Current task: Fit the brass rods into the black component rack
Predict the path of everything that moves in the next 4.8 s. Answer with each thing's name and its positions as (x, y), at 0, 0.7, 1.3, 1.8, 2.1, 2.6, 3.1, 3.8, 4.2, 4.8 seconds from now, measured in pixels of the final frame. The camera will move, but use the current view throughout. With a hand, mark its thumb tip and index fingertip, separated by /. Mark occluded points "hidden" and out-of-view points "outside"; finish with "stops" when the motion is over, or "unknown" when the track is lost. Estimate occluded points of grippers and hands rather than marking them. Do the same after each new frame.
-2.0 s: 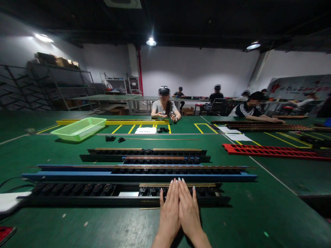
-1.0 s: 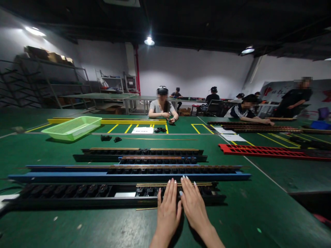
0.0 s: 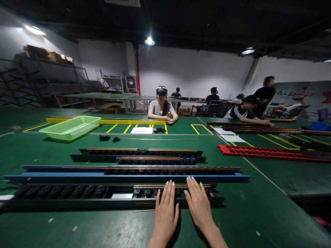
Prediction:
right hand: (186, 193)/(186, 179) (184, 194)/(186, 179) (194, 191)/(197, 176) (198, 191)/(202, 178) (198, 191)/(202, 178) (193, 193)/(196, 178) (187, 197)/(191, 180) (178, 199)/(182, 182) (178, 198)/(183, 181) (173, 199)/(176, 182)

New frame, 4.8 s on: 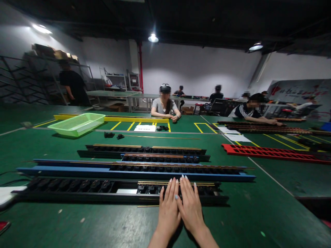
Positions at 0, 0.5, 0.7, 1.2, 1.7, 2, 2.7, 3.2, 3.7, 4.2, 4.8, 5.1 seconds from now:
left hand: (177, 200)/(179, 184) (177, 201)/(179, 183) (176, 200)/(179, 183) (171, 196)/(171, 179) (170, 193)/(169, 178) (165, 192)/(164, 178) (157, 188)/(154, 175) (152, 187)/(150, 173) (150, 186)/(143, 173) stops

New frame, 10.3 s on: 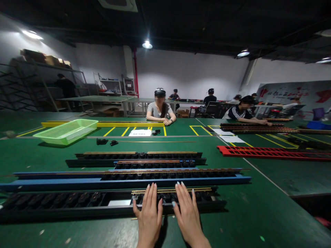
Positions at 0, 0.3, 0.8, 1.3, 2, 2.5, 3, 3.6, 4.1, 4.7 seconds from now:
left hand: (158, 201)/(157, 185) (161, 201)/(161, 185) (167, 203)/(167, 186) (171, 206)/(173, 189) (175, 206)/(178, 189) stops
right hand: (175, 202)/(176, 185) (175, 202)/(175, 185) (175, 202)/(175, 185) (176, 202)/(175, 185) (178, 203)/(175, 186) (181, 201)/(180, 185) (184, 200)/(183, 185) (186, 199)/(188, 183) (189, 197)/(191, 183) (192, 196)/(194, 182)

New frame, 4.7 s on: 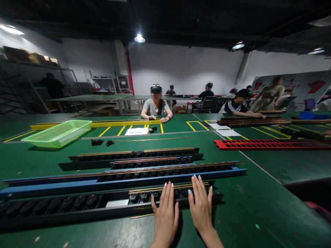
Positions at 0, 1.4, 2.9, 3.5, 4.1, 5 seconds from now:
right hand: (190, 192)/(191, 178) (196, 190)/(199, 177) (189, 194)/(193, 178) (185, 195)/(189, 179) (182, 197)/(185, 180) (175, 202)/(175, 184)

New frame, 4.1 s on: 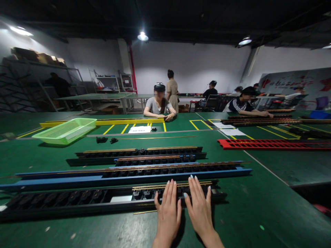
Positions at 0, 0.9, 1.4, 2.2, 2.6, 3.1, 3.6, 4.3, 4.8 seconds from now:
left hand: (176, 199)/(178, 184) (174, 201)/(177, 184) (174, 202)/(176, 184) (171, 198)/(170, 182) (168, 197)/(168, 182) (162, 195)/(158, 180) (155, 194)/(152, 179) (147, 192)/(143, 179) (140, 192)/(136, 179)
right hand: (185, 195)/(187, 178) (178, 199)/(178, 182) (175, 201)/(177, 182) unknown

